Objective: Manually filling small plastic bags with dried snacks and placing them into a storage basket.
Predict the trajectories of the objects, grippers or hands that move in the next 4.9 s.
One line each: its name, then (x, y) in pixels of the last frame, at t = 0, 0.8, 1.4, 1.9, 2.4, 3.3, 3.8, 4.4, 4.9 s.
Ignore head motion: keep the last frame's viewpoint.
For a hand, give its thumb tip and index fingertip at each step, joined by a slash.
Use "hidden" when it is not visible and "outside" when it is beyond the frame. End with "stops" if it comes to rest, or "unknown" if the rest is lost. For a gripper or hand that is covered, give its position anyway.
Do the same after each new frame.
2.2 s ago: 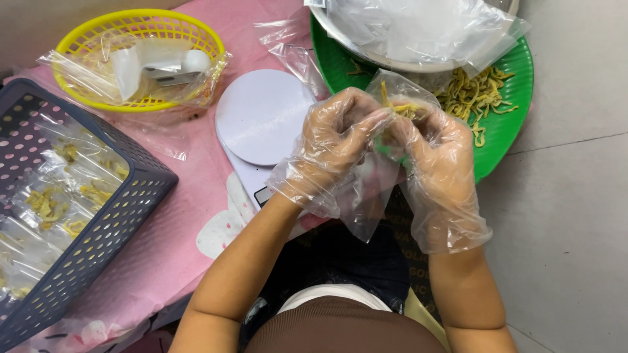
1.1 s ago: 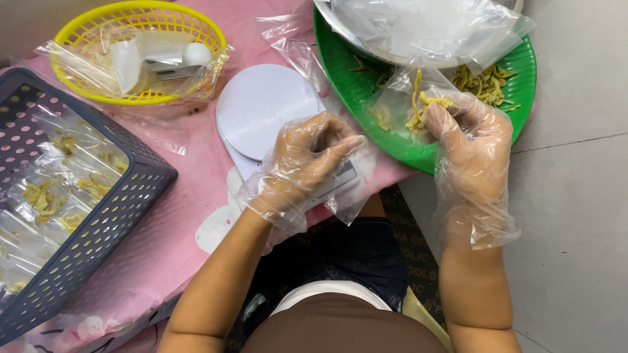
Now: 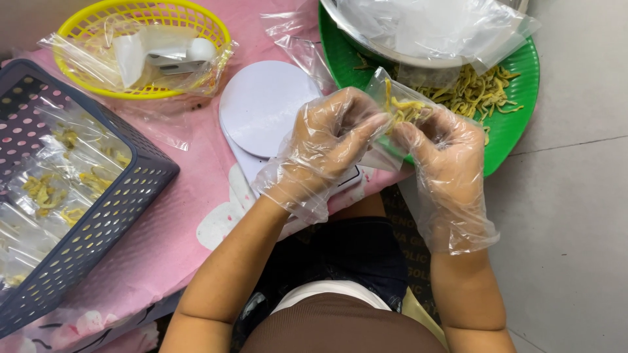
small clear plastic bag of yellow dried snacks: (396, 114) (390, 126) (390, 117) (399, 109) (404, 112) (381, 138) (378, 136) (381, 136) (386, 125)
left hand: (385, 116)/(377, 123) (380, 97)/(369, 114) (357, 90)/(357, 103) (371, 130)/(363, 134) (345, 125)/(373, 137) (354, 151)/(386, 108) (353, 173)/(384, 110) (364, 139)/(381, 112) (367, 136)/(341, 69)
right hand: (383, 119)/(392, 120) (406, 111)/(397, 114) (390, 120)/(388, 116) (406, 107)/(407, 100) (412, 119)/(422, 110) (387, 142)/(381, 125) (379, 141)/(398, 145) (396, 136)/(395, 107) (387, 133)/(378, 131)

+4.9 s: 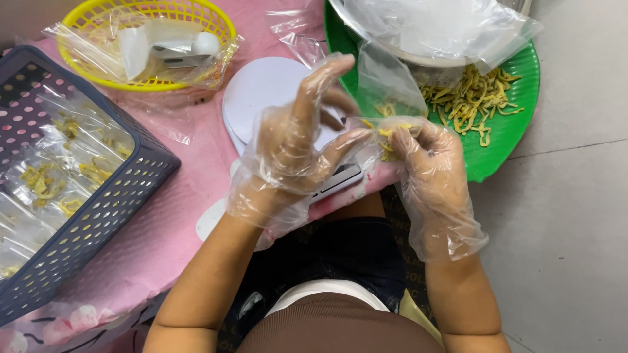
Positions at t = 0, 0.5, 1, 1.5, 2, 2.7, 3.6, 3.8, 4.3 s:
small clear plastic bag of yellow dried snacks: (391, 123) (389, 146) (388, 144) (391, 141) (400, 132) (382, 176) (393, 122) (393, 120) (389, 117)
left hand: (372, 132)/(350, 64) (373, 159)/(378, 134) (371, 141)/(360, 140) (374, 166)/(378, 113) (357, 129)/(356, 97) (357, 128)/(390, 116) (363, 158)/(388, 141) (367, 159)/(393, 125) (376, 141)/(376, 165)
right hand: (392, 131)/(382, 129) (393, 159)/(387, 153) (379, 149)/(385, 143) (394, 152)/(390, 134) (405, 148)/(392, 118) (393, 188)/(364, 160) (405, 114)/(398, 108) (403, 115)/(397, 106) (398, 114)/(415, 113)

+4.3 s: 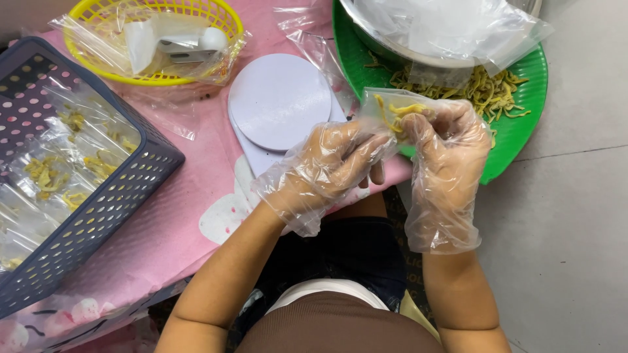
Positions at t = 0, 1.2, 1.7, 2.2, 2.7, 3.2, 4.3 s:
small clear plastic bag of yellow dried snacks: (396, 116) (370, 108) (325, 129) (215, 150) outside outside (74, 126)
left hand: (383, 139)/(382, 164) (336, 135)/(330, 113) (323, 140)/(313, 120) (211, 150)/(192, 142) (13, 166)/outside (37, 137)/outside (60, 168)/(74, 178)
right hand: (405, 114)/(422, 113) (373, 114)/(383, 102) (319, 132)/(331, 129) (207, 166)/(247, 164) (19, 164)/(54, 120) outside/(34, 154) (92, 119)/(101, 111)

